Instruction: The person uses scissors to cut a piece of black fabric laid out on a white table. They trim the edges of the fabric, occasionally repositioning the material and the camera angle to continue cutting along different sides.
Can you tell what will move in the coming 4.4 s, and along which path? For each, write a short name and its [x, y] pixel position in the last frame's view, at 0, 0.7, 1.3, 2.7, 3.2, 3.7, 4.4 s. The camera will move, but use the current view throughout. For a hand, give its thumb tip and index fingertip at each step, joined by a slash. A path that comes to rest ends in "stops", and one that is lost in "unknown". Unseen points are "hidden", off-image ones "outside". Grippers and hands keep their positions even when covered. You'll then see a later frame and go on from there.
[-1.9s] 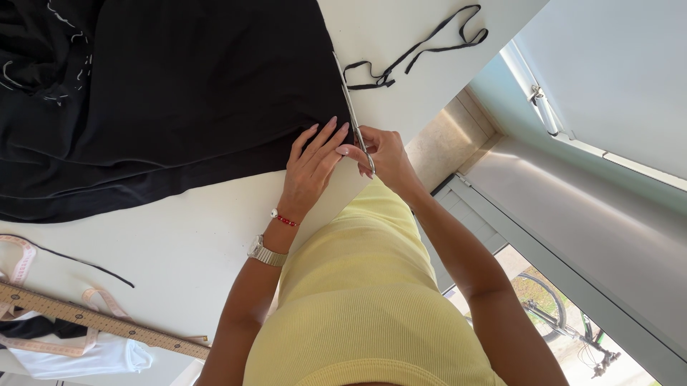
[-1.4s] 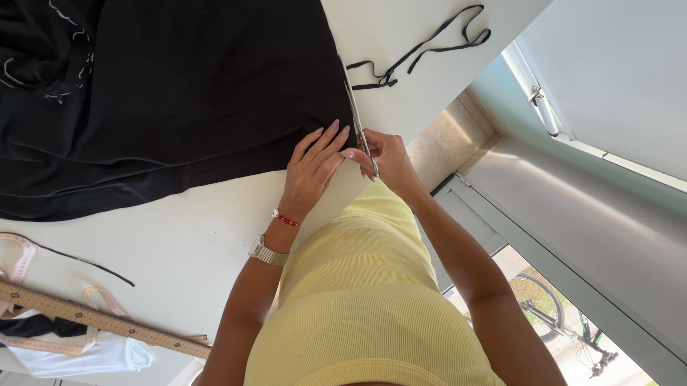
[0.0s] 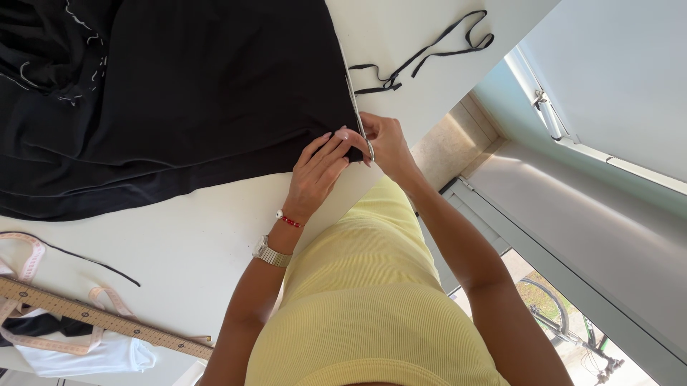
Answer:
metal scissors: [355, 105] [353, 100] [354, 99] [349, 83] [453, 89] [493, 113] [499, 77]
looped black fabric strip: [419, 54] [419, 54] [419, 54] [419, 54] [419, 54] [419, 54] [306, 148]
left hand: [350, 161]/[349, 159] [349, 160]/[350, 158] [351, 160]/[350, 159] [351, 160]/[351, 159] [340, 162]/[340, 159] [395, 74]/[367, 34] [365, 148]/[336, 123]
right hand: [342, 135]/[355, 141] [342, 129]/[355, 136] [342, 131]/[356, 139] [335, 115]/[345, 121] [414, 125]/[418, 134] [466, 135]/[469, 146] [478, 106]/[482, 116]

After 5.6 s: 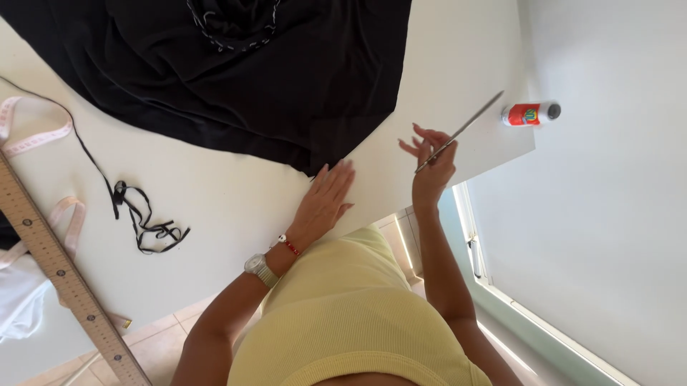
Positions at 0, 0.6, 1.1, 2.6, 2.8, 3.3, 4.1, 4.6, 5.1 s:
metal scissors: [455, 135] [378, 127] [368, 130] [549, 107] outside outside [453, 106] [473, 110] [468, 105]
large black fabric piece with round stitched opening: [252, 59] [249, 53] [247, 26] [297, 25] [292, 22] [297, 38] [289, 9] [298, 43] [300, 13]
left hand: [352, 200]/[357, 173] [271, 207]/[254, 182] [220, 170]/[179, 160] [147, 189]/[115, 192] [121, 8]/outside outside [284, 167]/[255, 150] [268, 197]/[245, 183] [193, 237]/[159, 235]
right hand: [424, 144]/[428, 136] [344, 138]/[354, 127] [367, 140]/[369, 130] [531, 103]/[543, 93] outside outside [447, 129]/[461, 98] [474, 134]/[480, 106] [471, 136]/[477, 105]

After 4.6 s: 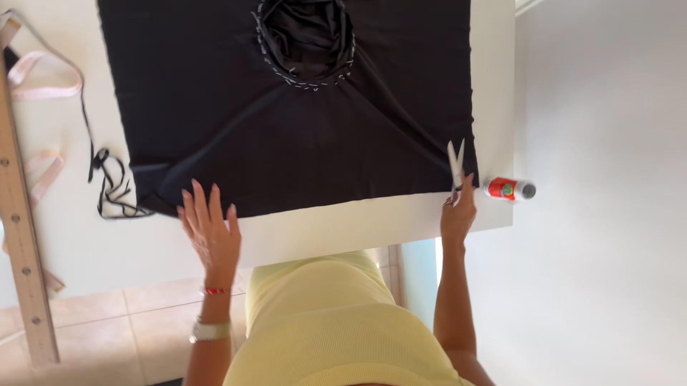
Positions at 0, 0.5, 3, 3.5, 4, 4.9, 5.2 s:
metal scissors: [456, 176] [453, 170] [463, 176] [463, 176] [461, 176] [466, 180] [485, 198]
large black fabric piece with round stitched opening: [303, 75] [312, 53] [292, 39] stops
left hand: [233, 205]/[213, 185] [147, 225]/[113, 213] unknown
right hand: [454, 199]/[463, 173] [451, 199]/[460, 172] [456, 200]/[459, 186] [457, 196]/[460, 185] [454, 197]/[455, 186] [459, 202]/[469, 185] [468, 209]/[477, 197]

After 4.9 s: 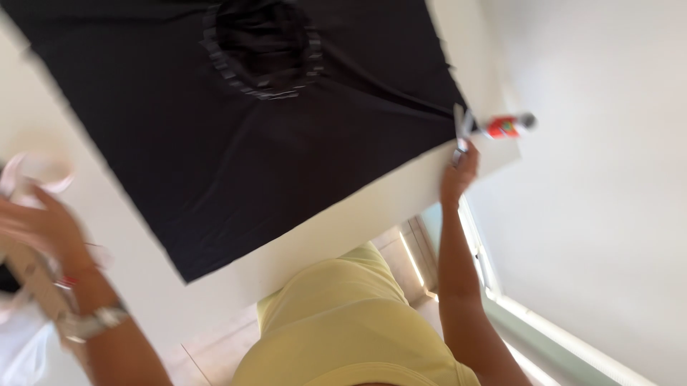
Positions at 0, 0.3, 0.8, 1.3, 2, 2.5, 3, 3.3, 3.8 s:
metal scissors: [463, 135] [487, 146] [548, 111] [464, 100] [373, 148] [367, 152] [373, 130] [379, 111] [405, 72]
large black fabric piece with round stitched opening: [258, 80] [258, 80] [258, 80] [258, 80] [258, 80] [258, 80] [258, 80] [258, 80] [279, 71]
white glue bottle with red label: [507, 127] [507, 127] [503, 120] [425, 123] outside outside outside outside outside
right hand: [462, 158]/[467, 139] [473, 163]/[478, 148] [512, 121]/[550, 112] [432, 120]/[453, 106] [343, 166]/[352, 151] [340, 166]/[348, 159] unknown

